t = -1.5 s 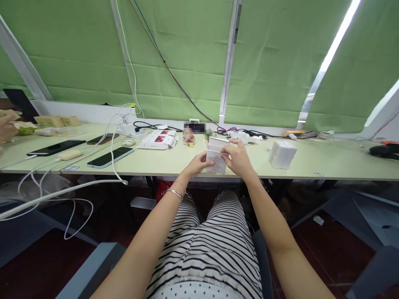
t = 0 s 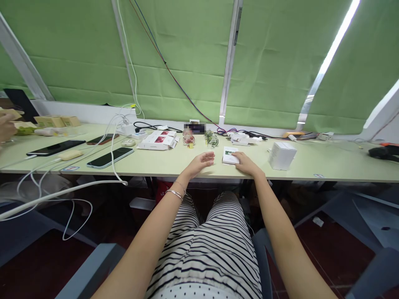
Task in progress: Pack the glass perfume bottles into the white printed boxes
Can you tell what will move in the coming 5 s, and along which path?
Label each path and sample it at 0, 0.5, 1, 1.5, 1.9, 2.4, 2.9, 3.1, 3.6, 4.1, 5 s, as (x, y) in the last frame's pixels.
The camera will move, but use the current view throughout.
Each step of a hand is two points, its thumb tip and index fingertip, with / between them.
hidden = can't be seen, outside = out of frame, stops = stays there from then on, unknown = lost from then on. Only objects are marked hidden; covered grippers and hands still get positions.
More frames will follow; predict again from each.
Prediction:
white perfume box with green picture: (231, 155) (233, 155) (234, 158) (240, 156) (240, 156) (239, 156) (241, 151) (241, 154) (240, 153) (253, 153) (253, 155)
green glass perfume bottle: (213, 140) (213, 140) (213, 140) (213, 140) (213, 140) (213, 140) (216, 137) (218, 129) (209, 150) (213, 154) (212, 154)
left hand: (215, 162)/(215, 153) (215, 162)/(215, 153) (215, 162)/(215, 153) (215, 162)/(215, 154) (215, 164)/(216, 156) (213, 140)/(211, 137) (218, 136)/(215, 132) (218, 128)/(215, 117) (209, 151)/(210, 135) (213, 143)/(211, 134) (203, 151)/(206, 151)
right hand: (237, 164)/(231, 154) (240, 154)/(237, 154) (243, 151)/(241, 155) (251, 147)/(248, 147) (249, 150)/(246, 149) (240, 156)/(238, 154) (240, 154)/(238, 152) (241, 155)/(238, 152) (246, 160)/(238, 152) (247, 156)/(247, 152) (221, 151)/(216, 143)

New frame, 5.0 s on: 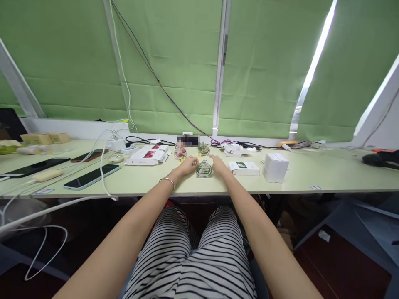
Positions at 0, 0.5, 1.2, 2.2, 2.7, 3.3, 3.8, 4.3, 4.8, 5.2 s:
green glass perfume bottle: (204, 169) (203, 170) (214, 174) stops
left hand: (195, 166)/(198, 166) (195, 164)/(200, 169) (212, 179)/(210, 172) (215, 180)/(213, 174) (216, 180)/(213, 174) (215, 179)/(213, 177) stops
right hand: (214, 165)/(209, 157) (209, 168)/(205, 166) (218, 164)/(219, 161) (218, 165)/(216, 163) stops

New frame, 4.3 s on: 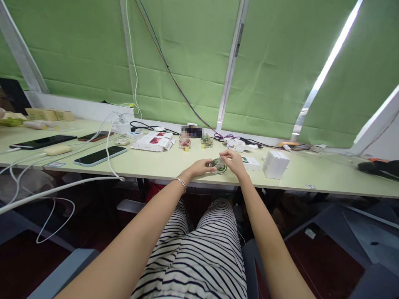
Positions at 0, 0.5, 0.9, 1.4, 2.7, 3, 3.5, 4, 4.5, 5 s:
left hand: (218, 169)/(215, 167) (217, 169)/(213, 168) (218, 169)/(212, 168) (218, 168)/(211, 168) (213, 170)/(214, 166) (209, 167)/(214, 165) (209, 167)/(214, 165) (214, 147)/(212, 140) (220, 162)/(220, 147) (203, 161)/(206, 159)
right hand: (222, 156)/(219, 155) (221, 156)/(219, 156) (221, 156)/(219, 156) (221, 157)/(221, 151) (223, 162)/(221, 151) (222, 165)/(220, 152) (221, 165)/(219, 153) (220, 165)/(218, 154) (216, 167)/(220, 148) (216, 166)/(217, 151)

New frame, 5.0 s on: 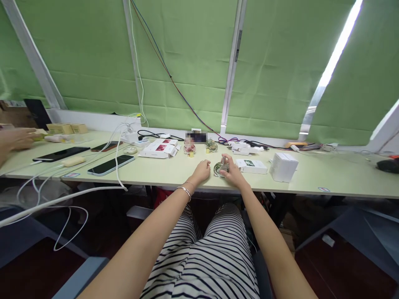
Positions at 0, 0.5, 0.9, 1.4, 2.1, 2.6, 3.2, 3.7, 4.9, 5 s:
white perfume box with green picture: (252, 166) (252, 166) (252, 166) (252, 166) (238, 167) (229, 166) (224, 166) (219, 160) stops
green glass perfume bottle: (221, 169) (220, 166) (221, 166) (218, 163) (216, 166) (213, 163) (215, 164) (213, 157) (217, 161) (219, 161)
left hand: (209, 166)/(211, 163) (212, 169)/(212, 170) (211, 169)/(213, 169) (215, 170)/(213, 158) (218, 168)/(214, 165) (213, 161)/(213, 160) (213, 161)/(215, 161) (211, 160)/(208, 153) (213, 164)/(216, 156) (214, 165)/(218, 157)
right hand: (222, 170)/(221, 155) (220, 169)/(225, 150) (220, 167)/(230, 154) (224, 169)/(223, 157) (235, 173)/(237, 164) (224, 173)/(225, 163) (233, 171)/(225, 162) (230, 169)/(225, 160) (227, 168)/(224, 160) (227, 168)/(224, 160)

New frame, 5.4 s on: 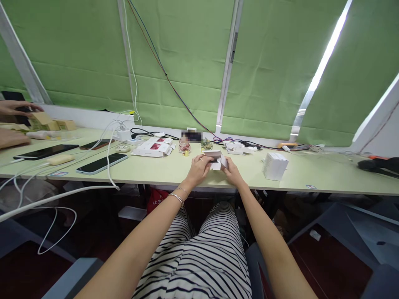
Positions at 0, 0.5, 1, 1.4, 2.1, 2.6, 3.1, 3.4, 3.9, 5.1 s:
white perfume box with green picture: (214, 161) (215, 158) (216, 166) (217, 163) (216, 163) (216, 163) (217, 164) (217, 166) (216, 165) (262, 163)
left hand: (210, 165)/(215, 160) (213, 166)/(214, 158) (212, 165)/(212, 153) (213, 165)/(211, 150) (212, 160)/(210, 148) (213, 154)/(212, 149) (213, 153)/(214, 151) (213, 154)/(216, 153) (211, 151)/(212, 151) (211, 174)/(211, 171)
right hand: (221, 167)/(220, 159) (220, 165)/(220, 159) (220, 166)/(217, 158) (223, 160)/(228, 146) (223, 159)/(223, 151) (224, 160)/(223, 151) (223, 159)/(228, 149) (223, 158)/(222, 156) (227, 155)/(226, 154) (258, 161)/(260, 155)

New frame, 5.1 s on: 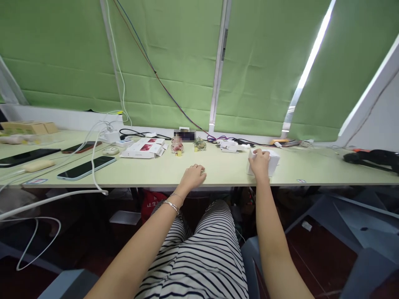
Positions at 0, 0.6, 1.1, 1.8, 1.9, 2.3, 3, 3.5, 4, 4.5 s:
white perfume box with red picture: (146, 148) (146, 148) (146, 148) (146, 148) (146, 148) (150, 149) (150, 148) (179, 147) (195, 171) (194, 172)
left hand: (205, 173)/(205, 171) (205, 173)/(205, 172) (205, 175)/(205, 173) (176, 157)/(178, 152) (177, 155)/(181, 148) (155, 156)/(150, 149) (150, 150)/(148, 148) (181, 149)/(182, 146) (179, 167)/(185, 169) (184, 166)/(186, 155)
right hand: (251, 159)/(253, 152) (256, 162)/(280, 155) (255, 162)/(273, 161) (260, 162)/(262, 161) (258, 163)/(259, 162) (256, 165)/(257, 163) (255, 166)/(256, 165) (256, 165)/(256, 163) (249, 163)/(249, 162) (212, 180)/(212, 165)

